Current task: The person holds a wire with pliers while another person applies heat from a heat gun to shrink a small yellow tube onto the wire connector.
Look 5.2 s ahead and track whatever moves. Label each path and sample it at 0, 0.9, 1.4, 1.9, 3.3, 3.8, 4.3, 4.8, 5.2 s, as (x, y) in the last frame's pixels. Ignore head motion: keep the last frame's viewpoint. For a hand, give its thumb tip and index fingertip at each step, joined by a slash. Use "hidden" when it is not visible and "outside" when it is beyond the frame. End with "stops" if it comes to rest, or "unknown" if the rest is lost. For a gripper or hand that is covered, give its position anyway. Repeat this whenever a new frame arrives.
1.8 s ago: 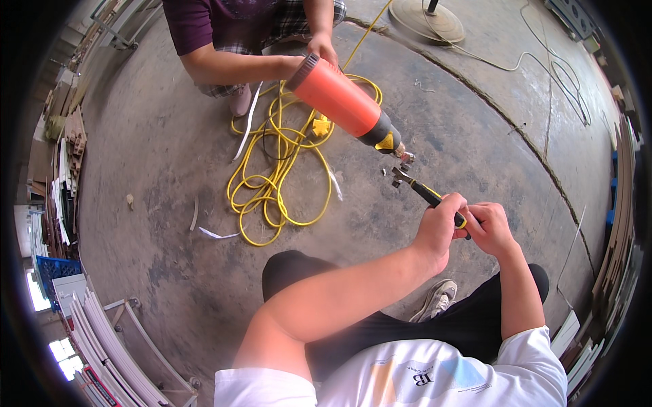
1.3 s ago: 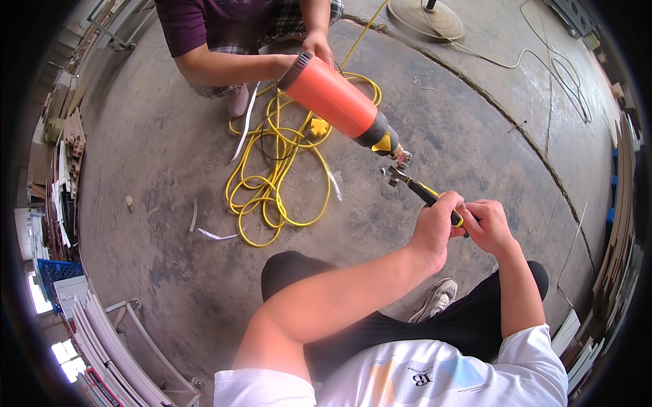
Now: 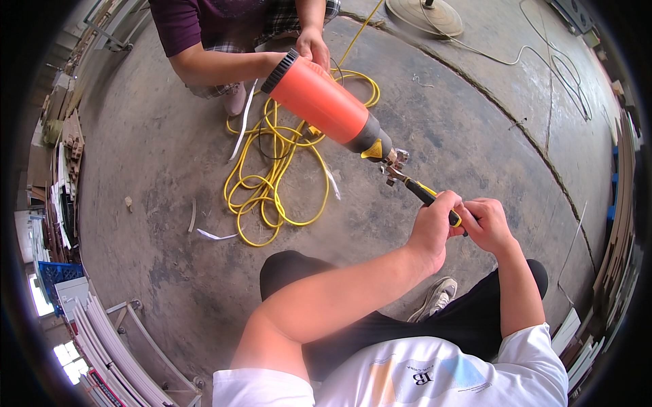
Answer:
yellow and black pliers: (422, 192) (420, 195) (420, 195) (420, 196) (419, 198) (419, 197) (428, 196) (436, 189) (443, 186)
small metal connector: (397, 166) (396, 169) (396, 169) (395, 169) (392, 172) (394, 171) (401, 167) (410, 158) (421, 157)
left hand: (458, 199)/(456, 199) (455, 201)/(455, 202) (455, 202)/(456, 202) (455, 202)/(455, 202) (456, 202)/(454, 204) (457, 202)/(455, 203) (460, 207)/(466, 203) (461, 194)/(474, 193) (460, 201)/(464, 210)

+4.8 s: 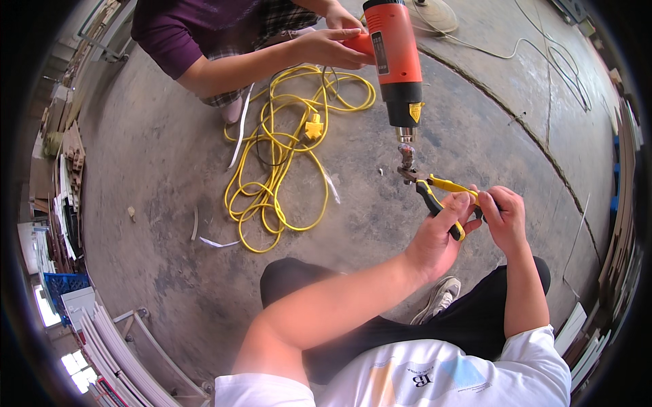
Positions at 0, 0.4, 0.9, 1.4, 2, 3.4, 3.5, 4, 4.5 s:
yellow and black pliers: (434, 191) (442, 187) (458, 173) (473, 180) (436, 178) (432, 161) (432, 160) (431, 158) (425, 163)
small metal connector: (406, 161) (418, 159) (430, 144) (441, 158) (410, 174) (407, 157) (406, 155) (406, 157) (399, 160)
small dark metal tool: hidden hidden hidden (501, 186) (590, 176) (469, 122) (467, 122) (458, 117) hidden
left hand: (459, 196)/(472, 194) (459, 202)/(464, 211) (462, 196)/(470, 207) (479, 166)/(491, 192) (456, 167)/(449, 183) (456, 149)/(442, 183) (457, 145)/(442, 179) (456, 138)/(443, 177) (452, 146)/(436, 180)
right hand: (482, 196)/(485, 205) (488, 193)/(495, 197) (494, 181)/(507, 182) (494, 188)/(504, 184) (591, 187)/(583, 181) (449, 149)/(460, 146) (450, 151)/(459, 146) (449, 150)/(455, 143) (448, 157)/(447, 151)

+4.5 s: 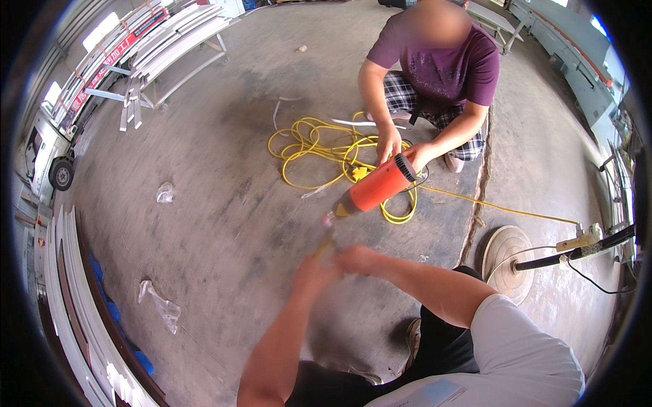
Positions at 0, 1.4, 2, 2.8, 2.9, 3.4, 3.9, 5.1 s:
yellow and black pliers: (328, 245) (329, 243) (329, 241) (327, 239) (323, 240) (323, 241) (319, 237) (309, 231)
small dark metal tool: hidden (366, 274) hidden hidden hidden hidden (345, 273) (328, 271)
left hand: (343, 268)/(317, 261) (346, 267)/(319, 260) (345, 266)/(317, 257) (343, 268)/(313, 255) (342, 269)/(309, 252) (328, 264)/(307, 249) (328, 257)/(317, 245) (318, 251)/(313, 239)
right hand: (333, 265)/(342, 270) (334, 258)/(345, 269) (331, 260)/(345, 270) (330, 260)/(341, 261) (331, 259)/(342, 259) (316, 244)/(330, 263) (315, 240)/(321, 261) (311, 225)/(291, 247)

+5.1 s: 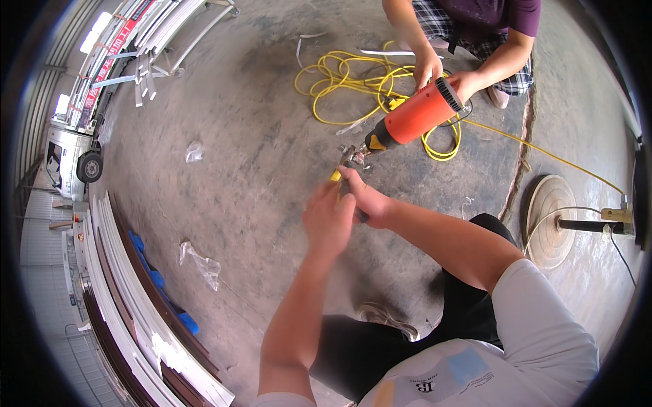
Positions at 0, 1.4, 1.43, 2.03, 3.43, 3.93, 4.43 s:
small metal connector: (354, 157) (350, 155) (355, 153) (348, 147) stops
left hand: (349, 196)/(344, 182) (343, 187)/(339, 192) (347, 186)/(343, 192) (347, 186)/(341, 191) (341, 182)/(339, 183) (338, 180)/(337, 182) (339, 176)/(339, 181)
right hand: (341, 166)/(321, 193) (341, 163)/(327, 198) (342, 162)/(331, 197) (337, 163)/(333, 199) (339, 163)/(328, 200) (339, 163)/(330, 201) (339, 163)/(323, 197)

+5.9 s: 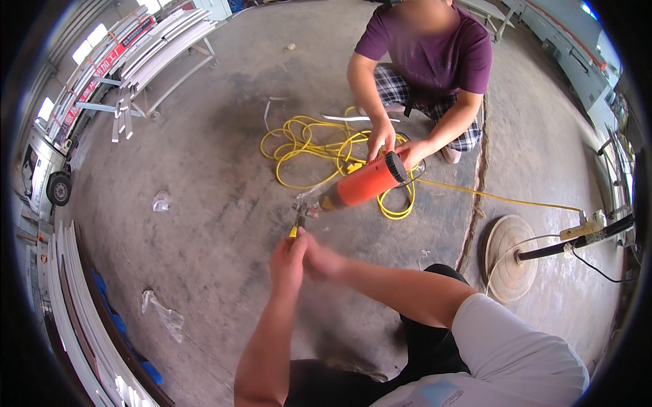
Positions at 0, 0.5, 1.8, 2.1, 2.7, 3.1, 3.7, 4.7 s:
small metal connector: (308, 210) (310, 210) (302, 212) (302, 210) (300, 211) (297, 213) (294, 213) (300, 215)
small dark metal tool: hidden hidden (323, 279) (323, 279) (322, 281) (319, 283) (300, 270) hidden
left hand: (301, 237)/(302, 241) (306, 235)/(305, 241) (301, 243)/(301, 246) (301, 242)/(301, 244) (296, 243)/(298, 246) (290, 245)/(294, 246) (285, 244)/(290, 248) (293, 242)/(295, 246)
right hand: (301, 227)/(292, 259) (305, 225)/(295, 257) (300, 230)/(288, 261) (299, 230)/(290, 261) (297, 233)/(283, 262) (293, 236)/(277, 263) (288, 237)/(276, 265) (296, 238)/(285, 266)

